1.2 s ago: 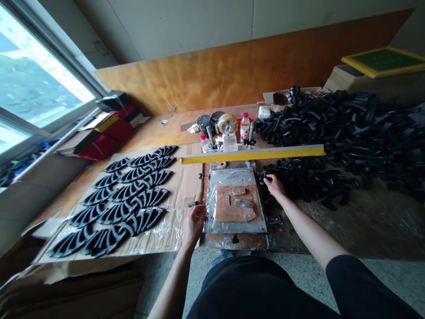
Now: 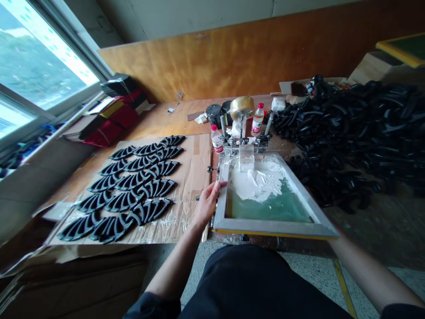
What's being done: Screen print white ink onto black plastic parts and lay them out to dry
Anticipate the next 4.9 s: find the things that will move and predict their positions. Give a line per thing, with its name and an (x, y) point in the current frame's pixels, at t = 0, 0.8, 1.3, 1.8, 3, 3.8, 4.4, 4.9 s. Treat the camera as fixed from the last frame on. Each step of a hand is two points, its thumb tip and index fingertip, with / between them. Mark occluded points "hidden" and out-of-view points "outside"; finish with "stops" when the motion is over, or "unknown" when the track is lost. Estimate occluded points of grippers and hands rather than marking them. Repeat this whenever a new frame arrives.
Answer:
screen printing frame with yellow edge: (262, 195) (255, 196) (256, 196) (281, 145) (280, 151) (261, 197) (255, 194) (257, 195)
ink-covered squeegee: (246, 159) (253, 203) (250, 190) (245, 137) (245, 137) (245, 137) (252, 202) (245, 178)
left hand: (220, 184)/(226, 183) (228, 200)/(224, 193) (228, 200)/(224, 191) (210, 153)/(221, 153) (207, 169)/(209, 177) (223, 190)/(225, 185) (228, 198)/(224, 190) (228, 196)/(224, 187)
right hand: (291, 181)/(286, 180) (260, 201)/(252, 205) (249, 193)/(244, 189) unknown

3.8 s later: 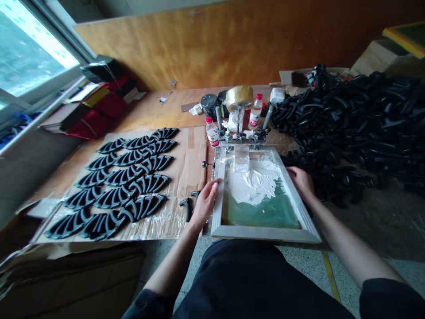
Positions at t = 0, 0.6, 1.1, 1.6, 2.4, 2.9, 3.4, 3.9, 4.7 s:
screen printing frame with yellow edge: (258, 193) (251, 191) (253, 192) (277, 145) (278, 148) (278, 148) (256, 194) (251, 190) (256, 193)
ink-covered squeegee: (242, 159) (248, 200) (241, 175) (243, 131) (243, 131) (243, 131) (243, 131) (242, 186) (243, 159)
black plastic handle: hidden hidden hidden (247, 191) (173, 215) (175, 215) stops
black plastic handle: hidden hidden hidden hidden (309, 170) (246, 189) hidden hidden hidden
left hand: (218, 187)/(220, 182) (223, 194)/(220, 186) (224, 193)/(219, 183) (203, 147)/(218, 148) (182, 212)/(182, 222) (200, 166)/(206, 171) (216, 185)/(222, 183) (223, 195)/(220, 187) (217, 186)/(219, 181)
right hand: (284, 166)/(282, 163) (256, 198)/(250, 203) (241, 182)/(235, 173) (265, 174)/(267, 175) (313, 171)/(307, 163) (252, 192)/(244, 187) unknown

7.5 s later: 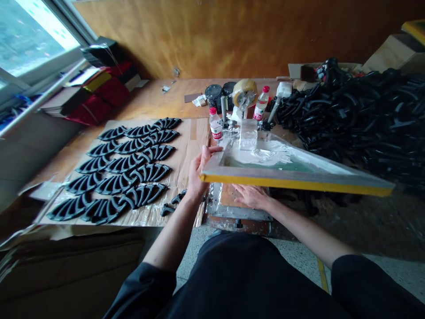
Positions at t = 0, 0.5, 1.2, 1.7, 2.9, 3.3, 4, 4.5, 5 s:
screen printing frame with yellow edge: (276, 164) (278, 153) (263, 183) (252, 184) (289, 135) (285, 140) (285, 140) (285, 140) (263, 181)
ink-covered squeegee: (248, 136) (248, 136) (248, 136) (244, 172) (246, 121) stops
black plastic handle: (247, 182) (247, 182) hidden hidden (247, 183) (229, 191) (162, 212) (165, 215) (165, 215)
left hand: (206, 148)/(222, 153) (208, 140)/(221, 141) (214, 171)/(223, 174) (224, 191)/(219, 181) (209, 138)/(220, 138) (232, 190)/(237, 195) (169, 207)/(174, 218) (181, 181)/(185, 189) (213, 166)/(223, 167)
right hand: (236, 196)/(238, 185) (239, 201)/(233, 195) (291, 160)/(287, 159) (248, 176)/(245, 178) (275, 158)/(277, 160) (239, 192)/(241, 193) (265, 179)/(259, 174) (238, 197)/(232, 183) (294, 155)/(290, 152)

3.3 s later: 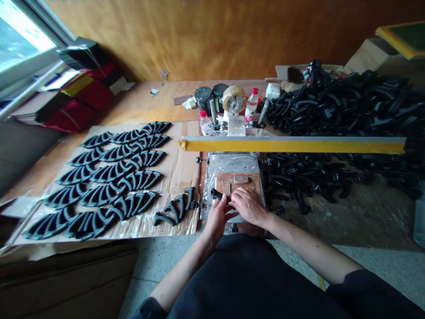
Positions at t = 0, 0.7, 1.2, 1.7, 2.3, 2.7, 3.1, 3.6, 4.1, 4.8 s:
screen printing frame with yellow edge: (276, 144) (276, 144) (276, 144) (256, 184) (246, 187) (247, 187) (248, 190) (277, 141) (188, 145) (188, 145)
ink-covered squeegee: (236, 126) (236, 126) (236, 126) (236, 126) (238, 191) (238, 196) (240, 127) stops
black plastic handle: (222, 197) (154, 221) (158, 224) stops
black plastic handle: hidden (247, 177) hidden hidden hidden hidden hidden (240, 186) (213, 206) (147, 246)
left hand: (226, 195)/(231, 199) (161, 215)/(168, 226) (173, 188)/(178, 196) (204, 173)/(215, 172) (218, 193)/(214, 184) (218, 192)/(214, 185) (212, 183)/(213, 178) (203, 153)/(211, 151) (211, 201)/(211, 202) (156, 236)/(163, 243)
right hand: (233, 196)/(235, 197) (259, 181)/(252, 176) (232, 201)/(226, 187) (285, 156)/(282, 152) (247, 188)/(242, 191) (246, 193)/(239, 194) (257, 144)/(256, 131) (246, 188)/(249, 187) (214, 214)/(215, 208) (187, 212)/(187, 212)

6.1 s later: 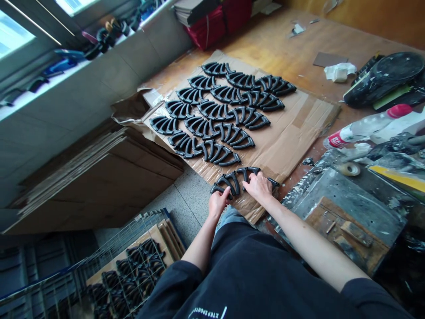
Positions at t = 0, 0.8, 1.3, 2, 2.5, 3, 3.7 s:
black plastic handle: (253, 173) (255, 175) (248, 179) (331, 110) (321, 104) stops
black plastic handle: (244, 175) (245, 175) (238, 177) (325, 103) (314, 100) stops
black plastic handle: (234, 181) (235, 173) (228, 175) (319, 97) (308, 97) stops
black plastic handle: (226, 183) (225, 175) (219, 175) (312, 92) (305, 94) stops
black plastic handle: (218, 189) (217, 178) (210, 179) (305, 89) (301, 91) stops
left hand: (229, 188)/(227, 201) (245, 192)/(239, 180) (239, 191)/(234, 180) (321, 115)/(314, 112) (323, 119)/(317, 109) (289, 153)/(284, 149) (310, 204)/(301, 197)
right hand: (245, 181)/(251, 180) (248, 185)/(250, 179) (252, 190)/(248, 182) (263, 171)/(270, 167) unknown

